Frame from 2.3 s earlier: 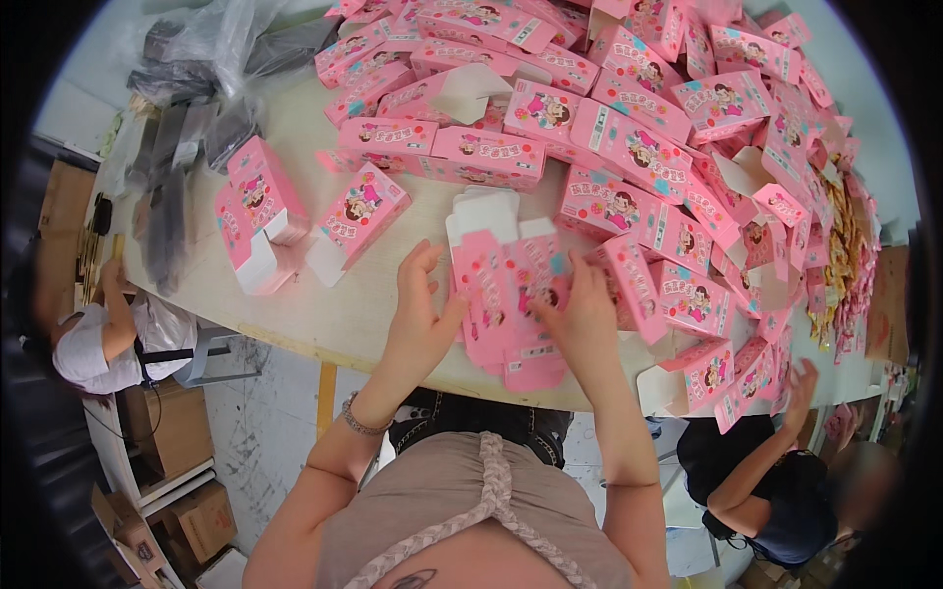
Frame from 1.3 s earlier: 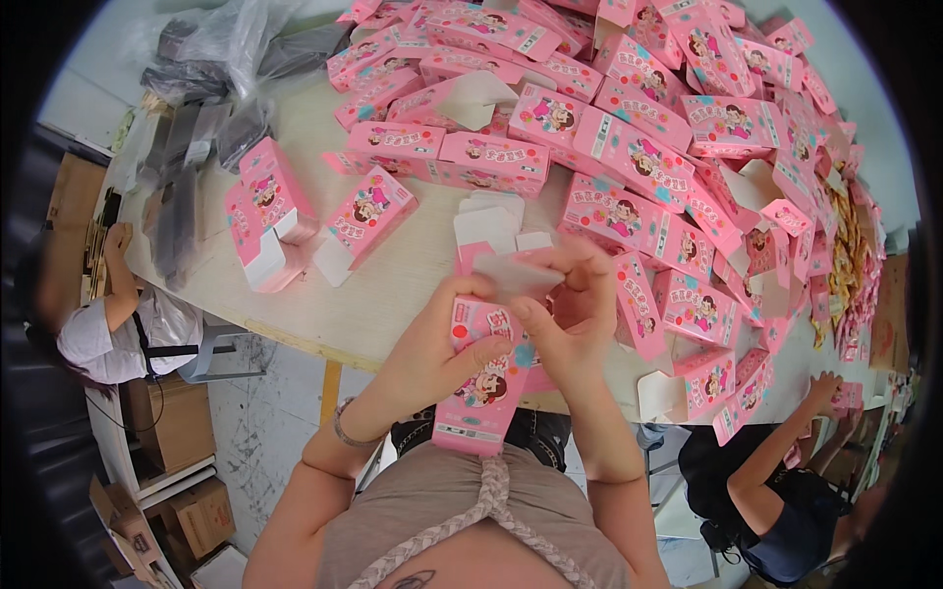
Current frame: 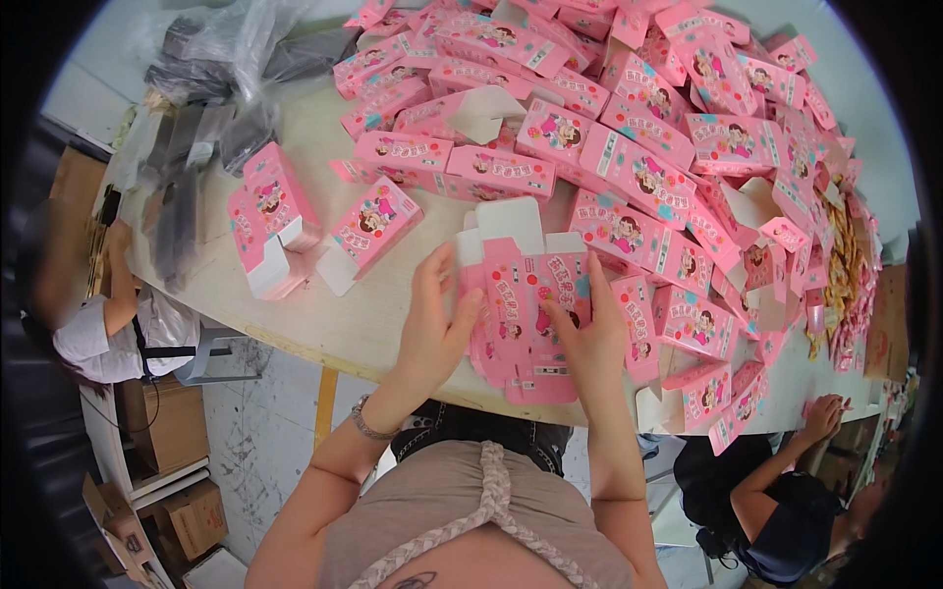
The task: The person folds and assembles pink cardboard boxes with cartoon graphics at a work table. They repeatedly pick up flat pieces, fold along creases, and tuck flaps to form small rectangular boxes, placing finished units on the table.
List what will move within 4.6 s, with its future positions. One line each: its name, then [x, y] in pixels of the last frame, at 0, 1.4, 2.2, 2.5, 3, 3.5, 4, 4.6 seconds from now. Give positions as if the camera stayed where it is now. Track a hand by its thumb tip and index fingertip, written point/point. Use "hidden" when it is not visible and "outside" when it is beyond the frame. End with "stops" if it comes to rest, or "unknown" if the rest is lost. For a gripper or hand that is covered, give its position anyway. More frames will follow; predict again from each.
pink cartoon box: [530, 305] [507, 354] hidden hidden hidden hidden hidden hidden
pink cartoon box: hidden hidden [521, 304] [505, 318] [517, 340] [503, 364] hidden hidden
pink cartoon box: hidden hidden hidden hidden hidden hidden [535, 317] [506, 308]
left hand: [482, 296]/[451, 246] [520, 380]/[492, 288] [442, 288]/[428, 248] [461, 271]/[466, 236] [527, 347]/[499, 264] [522, 364]/[486, 286] [364, 241]/[361, 207] [473, 286]/[478, 236]
right hand: [544, 309]/[588, 265] [544, 309]/[535, 289] [543, 322]/[583, 269] [525, 373]/[525, 314] [515, 331]/[554, 271] [543, 319]/[536, 293] [567, 296]/[599, 231] [516, 363]/[537, 290]

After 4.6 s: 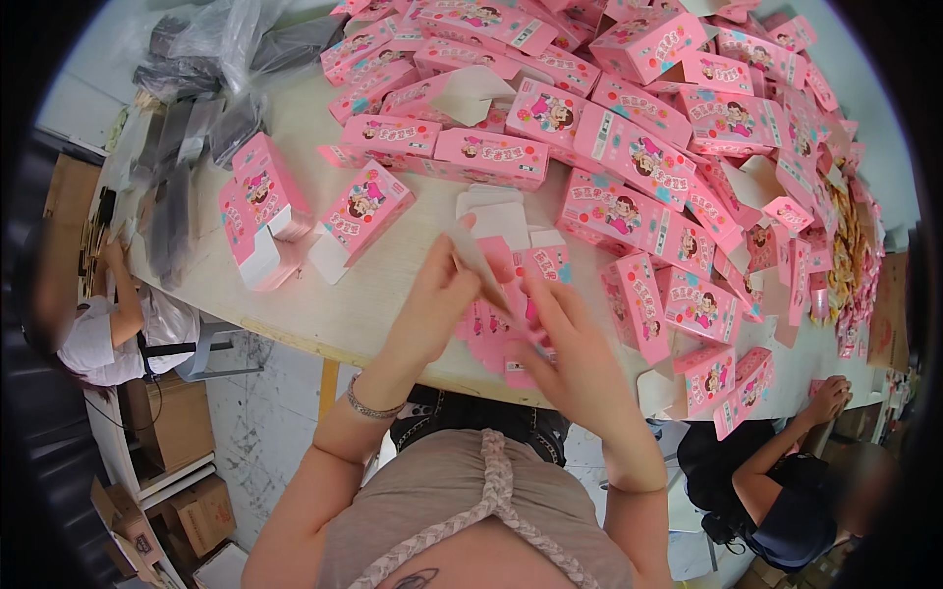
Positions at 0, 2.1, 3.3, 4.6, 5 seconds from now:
pink cartoon box: hidden [504, 295] [479, 377] hidden hidden
pink cartoon box: hidden hidden hidden [509, 296] [466, 282]
left hand: [463, 270]/[468, 218] [479, 273]/[484, 237] [473, 339]/[460, 275] [479, 304]/[461, 258] [445, 255]/[442, 217]
right hand: [509, 349]/[528, 272] [510, 353]/[538, 259] [531, 357]/[526, 292] [542, 296]/[570, 281] [482, 358]/[497, 289]

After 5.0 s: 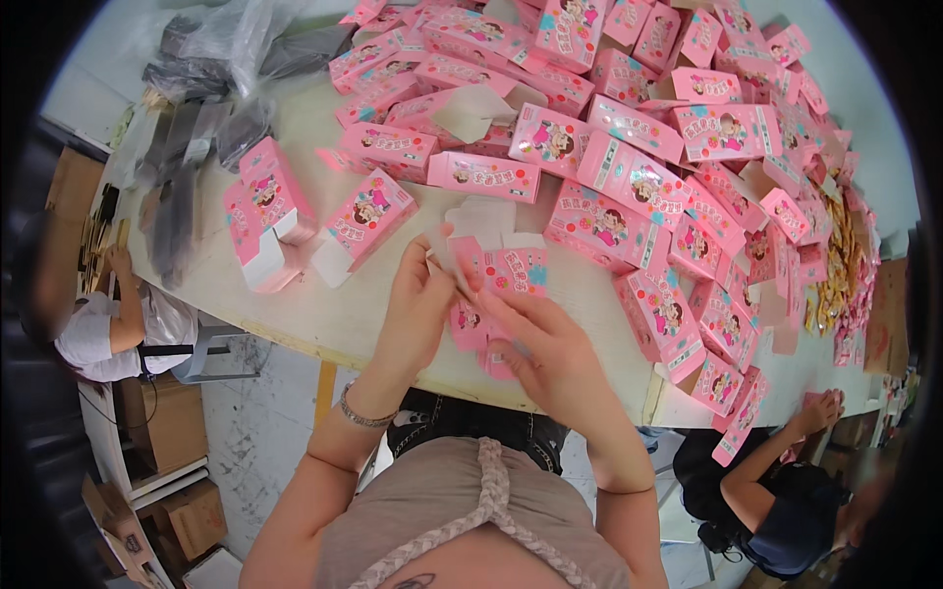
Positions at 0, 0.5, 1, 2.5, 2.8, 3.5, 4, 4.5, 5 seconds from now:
pink cartoon box: [469, 287] [477, 339] [490, 344] hidden hidden hidden hidden hidden hidden
pink cartoon box: hidden hidden hidden [516, 292] [491, 302] [492, 347] [491, 355] [396, 26] hidden
pink cartoon box: hidden hidden hidden hidden hidden hidden hidden [522, 291] [493, 317]
left hand: [450, 261]/[446, 225] [487, 336]/[469, 263] [502, 353]/[468, 276] [440, 286]/[425, 246] [440, 256]/[443, 239] [498, 336]/[478, 263] [504, 363]/[476, 278] [287, 246]/[297, 218] [453, 271]/[459, 251]
right hand: [483, 362]/[500, 294] [480, 325]/[515, 260] [532, 315]/[515, 286] [531, 330]/[560, 285] [520, 363]/[518, 338] [501, 321]/[526, 272] [524, 318]/[522, 288] [539, 194]/[574, 133] [514, 364]/[518, 311]

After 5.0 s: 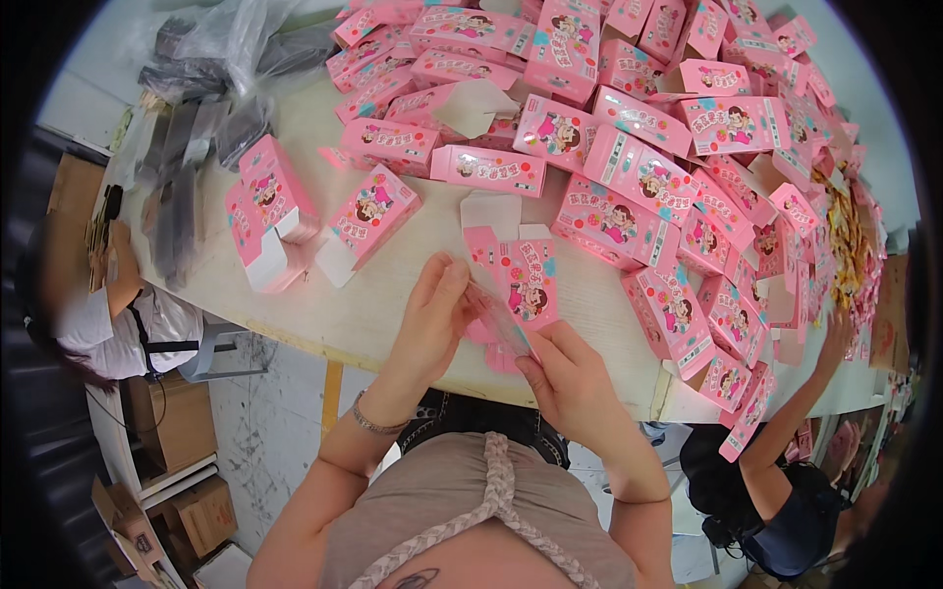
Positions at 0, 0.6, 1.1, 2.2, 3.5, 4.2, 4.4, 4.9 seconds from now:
pink cartoon box: [498, 317] [507, 362] [493, 362] hidden hidden hidden hidden hidden
pink cartoon box: [519, 268] [519, 268] [519, 268] [492, 313] [508, 362] hidden hidden hidden
pink cartoon box: hidden hidden hidden [519, 274] [519, 274] [519, 274] [518, 289] [523, 308]
left hand: [456, 268]/[462, 246] [519, 358]/[494, 285] [516, 381]/[480, 292] [453, 266]/[455, 242] [529, 376]/[493, 290] [380, 272]/[372, 238] [456, 290]/[444, 254] [496, 287]/[503, 243]
right hand: [520, 362]/[524, 309] [524, 315]/[552, 274] [526, 339]/[516, 301] [512, 364]/[525, 317] [543, 335]/[538, 306] [527, 265]/[576, 200] [528, 321]/[561, 285] [507, 346]/[563, 254]

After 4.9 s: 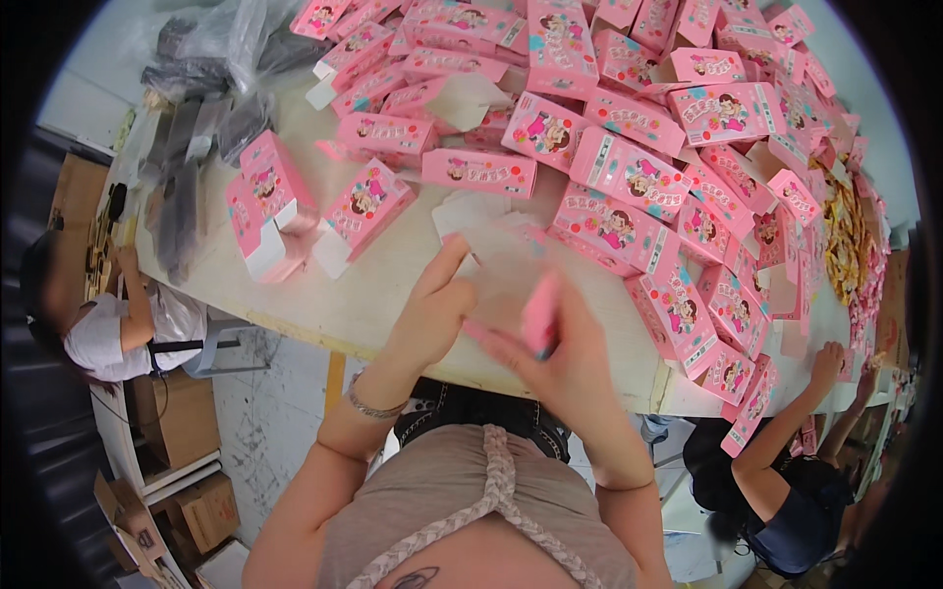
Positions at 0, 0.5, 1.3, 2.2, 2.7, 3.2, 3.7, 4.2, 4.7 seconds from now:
pink cartoon box: [513, 294] [498, 357] [479, 344] hidden hidden hidden hidden hidden hidden
pink cartoon box: hidden [492, 245] [492, 245] [486, 301] [501, 301] [503, 349] [498, 333] hidden hidden
pink cartoon box: hidden hidden hidden [478, 244] [478, 244] [478, 244] [478, 244] [478, 244] [563, 287]
pink cartoon box: [560, 46] [560, 46] [560, 46] [560, 46] [560, 46] [560, 46] [560, 46] [560, 46] [568, 157]
left hand: [488, 275]/[495, 232] [525, 356]/[500, 279] [504, 357]/[493, 295] [450, 270]/[469, 257] [472, 262]/[486, 245] [525, 342]/[497, 274] [515, 355]/[490, 279] [404, 267]/[389, 237] [490, 214]/[442, 154]
right hand: [498, 334]/[553, 241] [542, 286]/[551, 274] [508, 345]/[498, 298] [520, 359]/[513, 326] [485, 353]/[543, 241] [535, 294]/[565, 252] [531, 332]/[526, 298] [532, 294]/[564, 237] [561, 289]/[582, 260]

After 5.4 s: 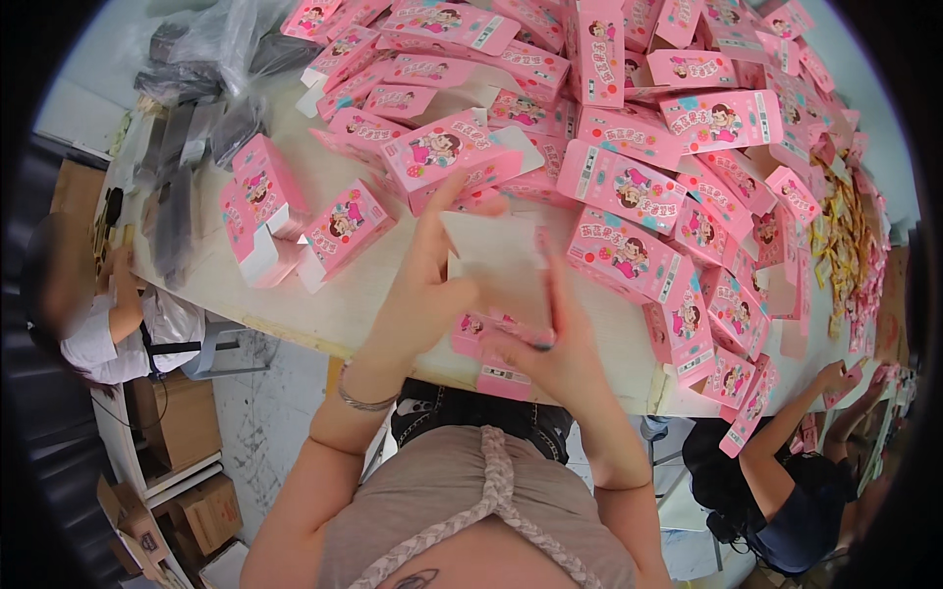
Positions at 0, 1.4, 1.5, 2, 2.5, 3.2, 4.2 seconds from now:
pink cartoon box: [504, 353] [504, 353] [504, 353] [531, 332] [523, 320] [508, 351] hidden
pink cartoon box: hidden hidden hidden [521, 252] [521, 252] [521, 252] [545, 299]
left hand: [481, 283]/[476, 186] [339, 241]/[343, 205] [398, 271]/[382, 232] [494, 298]/[482, 249] [518, 313]/[510, 229] [520, 361]/[513, 281] [500, 275]/[493, 246]
right hand: [483, 343]/[542, 240] [550, 246]/[583, 181] [527, 286]/[572, 219] [557, 346]/[571, 322] [518, 316]/[579, 238] [545, 307]/[548, 272] [556, 298]/[586, 254]

